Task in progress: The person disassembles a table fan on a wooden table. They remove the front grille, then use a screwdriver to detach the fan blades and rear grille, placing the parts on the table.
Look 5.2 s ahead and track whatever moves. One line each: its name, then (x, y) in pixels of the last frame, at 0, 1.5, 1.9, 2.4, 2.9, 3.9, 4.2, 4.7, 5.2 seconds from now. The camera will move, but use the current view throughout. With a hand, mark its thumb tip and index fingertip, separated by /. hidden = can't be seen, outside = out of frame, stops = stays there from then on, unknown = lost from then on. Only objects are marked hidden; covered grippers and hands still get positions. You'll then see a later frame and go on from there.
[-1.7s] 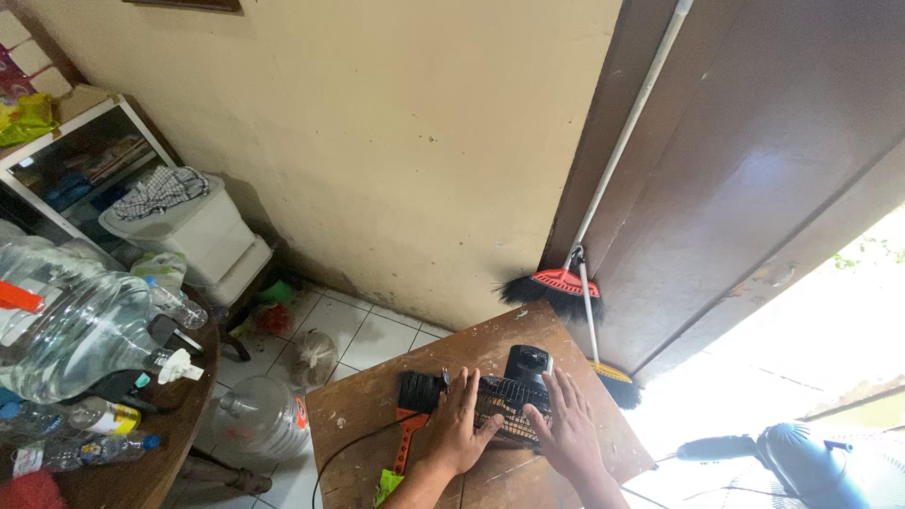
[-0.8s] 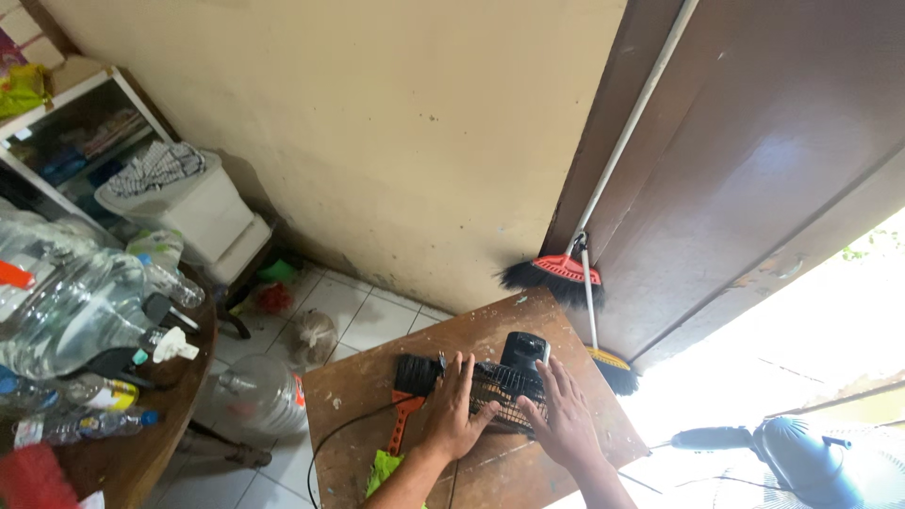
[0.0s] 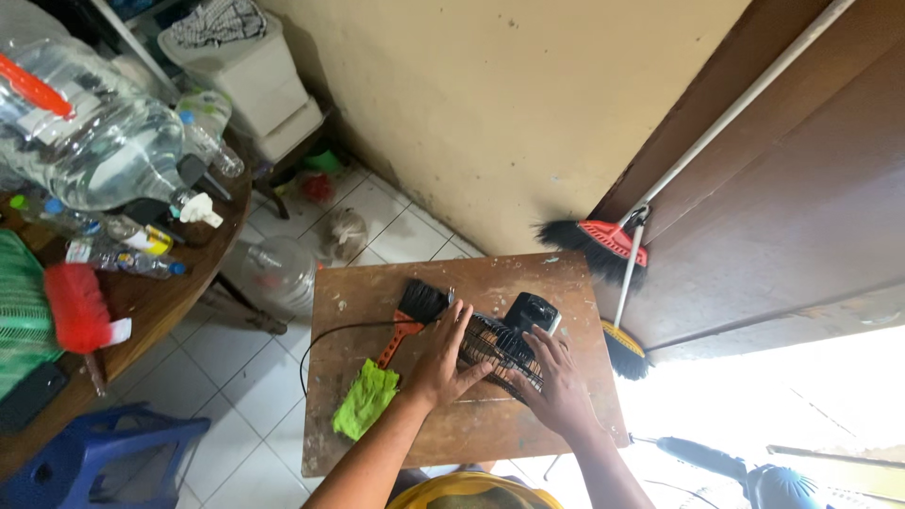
black table fan body with rear grille: (516, 336) (508, 334) (514, 334) (501, 329) (497, 331) (499, 331) (508, 333) (514, 338) (499, 336)
black wire front grille: (492, 365) (480, 352) (486, 352) (478, 353) (476, 357) (487, 358) (490, 358) (500, 368) (482, 366)
left hand: (491, 366)/(466, 306) (487, 364)/(470, 304) (489, 364)/(471, 305) (482, 363)/(465, 303) (480, 369)/(464, 308) (476, 369)/(468, 306) (462, 341)/(455, 297) (432, 309)/(436, 318) (409, 316)/(413, 309)
right hand: (511, 373)/(529, 334) (500, 341)/(519, 355) (504, 335)/(518, 353) (502, 334)/(516, 351) (501, 336)/(516, 355) (522, 329)/(537, 361) (520, 355)/(530, 354) (595, 378)/(582, 379) (587, 383)/(567, 394)

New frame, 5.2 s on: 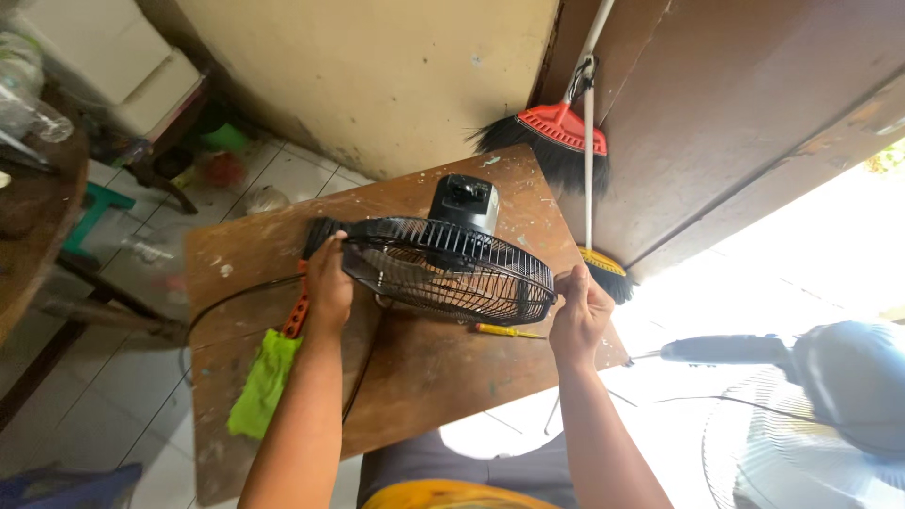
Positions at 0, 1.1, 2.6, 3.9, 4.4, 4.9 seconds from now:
black table fan body with rear grille: (457, 238) (475, 222) (472, 235) stops
black wire front grille: (445, 283) (474, 257) (432, 331) (274, 315) (282, 270) (280, 258)
left hand: (340, 240)/(347, 234) (351, 220)/(370, 215) (342, 250)/(357, 236) (193, 373)/(200, 331) (239, 321)/(216, 301) (228, 304)/(230, 290)
right hand: (580, 271)/(557, 292) (597, 261)/(572, 261) (541, 364)/(535, 391) (501, 352)/(503, 351) (503, 344)/(503, 335) (497, 350)/(498, 329)

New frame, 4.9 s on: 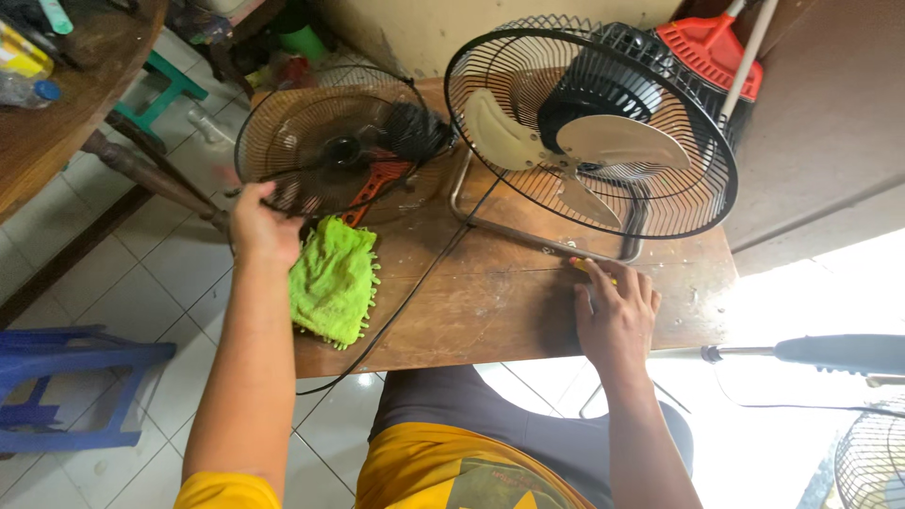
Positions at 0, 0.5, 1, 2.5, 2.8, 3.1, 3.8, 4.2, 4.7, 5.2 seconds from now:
yellow screwdriver: (591, 269) (591, 269) hidden (644, 257) (647, 241) (643, 223) (642, 204) (644, 198) (639, 196) (638, 193)
left hand: (268, 183)/(273, 171) (270, 205)/(201, 189) (338, 256)/(327, 264) (532, 175)/(522, 160) (550, 191)/(541, 193) (535, 170)/(509, 135) (537, 164)/(512, 119) (545, 169)/(519, 116) (545, 173)/(514, 110) (547, 168)/(517, 105)
right hand: (581, 289)/(588, 263) (586, 294)/(586, 272) (584, 288)/(589, 276) (662, 277)/(684, 267) (668, 262)/(689, 249) (668, 249)/(689, 232) (675, 227)/(699, 211) (669, 214)/(685, 196) (668, 214)/(671, 200) (669, 212)/(669, 198)

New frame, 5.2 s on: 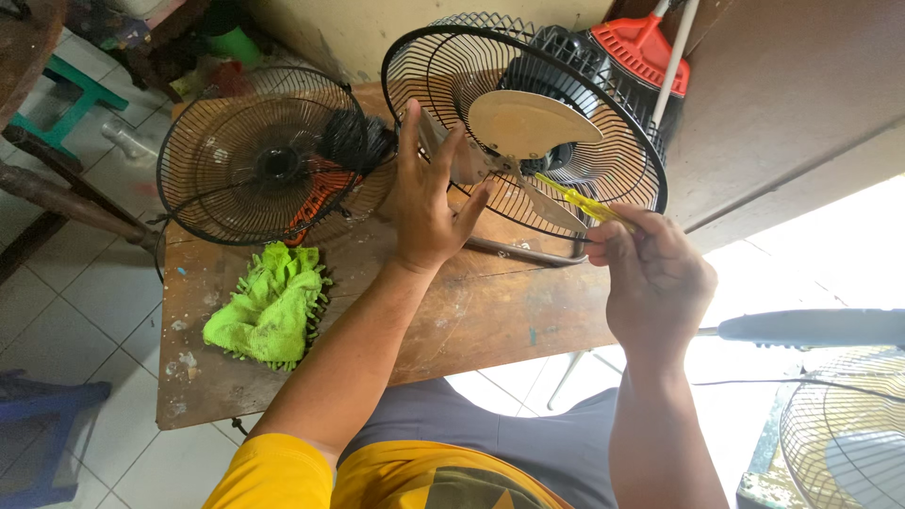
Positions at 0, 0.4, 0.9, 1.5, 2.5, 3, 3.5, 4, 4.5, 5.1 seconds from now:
left hand: (493, 183)/(457, 123) (497, 170)/(476, 122) (502, 165)/(488, 153) (503, 167)/(491, 159) stops
right hand: (611, 225)/(610, 211) (613, 224)/(615, 207) (600, 224)/(604, 204) (606, 222)/(611, 200) (606, 220)/(610, 202) (602, 223)/(607, 203) (621, 200)/(602, 191) (616, 189)/(590, 221) (599, 209)/(592, 219) (587, 208)/(596, 195)

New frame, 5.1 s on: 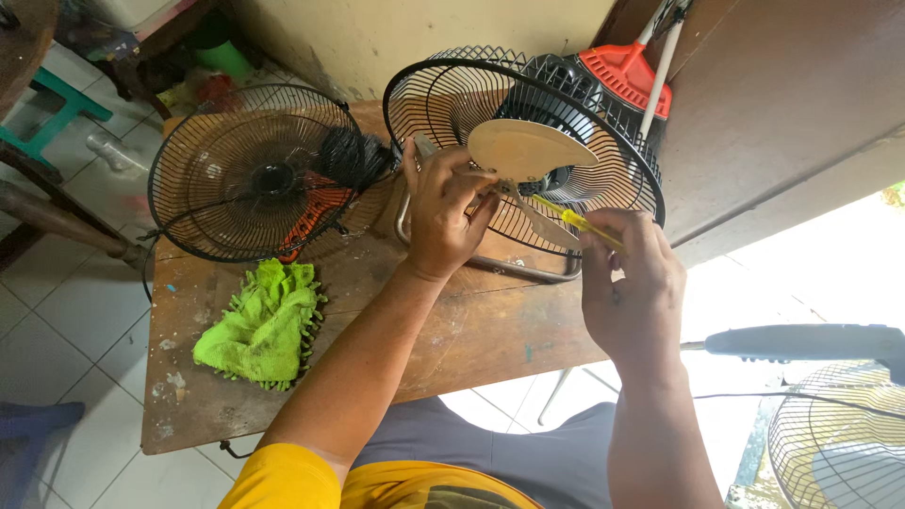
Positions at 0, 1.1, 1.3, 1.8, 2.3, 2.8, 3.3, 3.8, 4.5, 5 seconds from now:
three-blade fan propeller: (506, 184) (509, 184) (508, 185) (508, 187) (507, 192) (483, 216) (478, 253) (438, 308) (380, 309) (445, 337)
yellow screwdriver: (573, 219) (563, 219) (564, 222) (560, 223) (557, 222) (571, 253) (652, 308) (640, 309) (640, 302) (628, 286)
left hand: (501, 195)/(494, 177) (497, 196)/(493, 182) (497, 197)/(495, 184) (497, 196)/(494, 182) (495, 198)/(493, 187) (503, 211)/(487, 197) (503, 225)/(490, 212) (450, 304)/(435, 275) (358, 304)/(364, 278) (425, 332)/(428, 297)
right hand: (591, 233)/(600, 221) (582, 235)/(586, 217) (582, 239)/(585, 213) (582, 245)/(577, 216) (578, 242)/(577, 220) (585, 266)/(588, 245) (651, 323)/(655, 309) (636, 318)/(642, 304) (640, 317)/(645, 300) (631, 296)/(636, 284)

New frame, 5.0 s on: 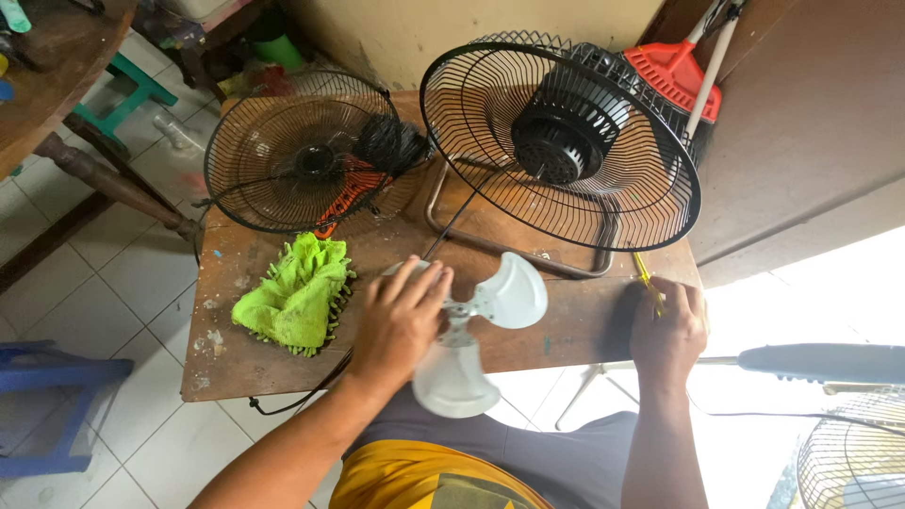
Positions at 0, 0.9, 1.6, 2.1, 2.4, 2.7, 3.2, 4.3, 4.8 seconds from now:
black table fan body with rear grille: (560, 141) (560, 141) (560, 141) (560, 141) (560, 141) (560, 141) (560, 141) (568, 138) (592, 136)
three-blade fan propeller: (460, 311) (490, 309) (490, 309) (490, 309) (490, 309) (490, 309) (488, 310) (408, 307) (389, 300)
yellow screwdriver: (646, 279) (647, 280) (647, 280) (647, 280) (647, 280) (647, 280) (665, 304) (670, 251) (703, 217)
black power cord: (441, 235) (441, 235) (359, 275) (307, 231) (328, 216) (319, 227) stops
left hand: (441, 307)/(446, 272) (390, 317)/(368, 286) (305, 357)/(293, 351) (251, 260)/(253, 251) (273, 258)/(269, 226) (322, 238)/(302, 210) (472, 310)/(472, 257) (368, 333)/(371, 262) (363, 336)/(345, 277)
right hand: (651, 292)/(656, 280) (653, 297)/(675, 285) (631, 316)/(657, 302) (622, 319)/(648, 298) (622, 331)/(649, 311) (645, 301)/(675, 287) (660, 328)/(668, 321) (639, 234)/(635, 230) (677, 206)/(670, 219)

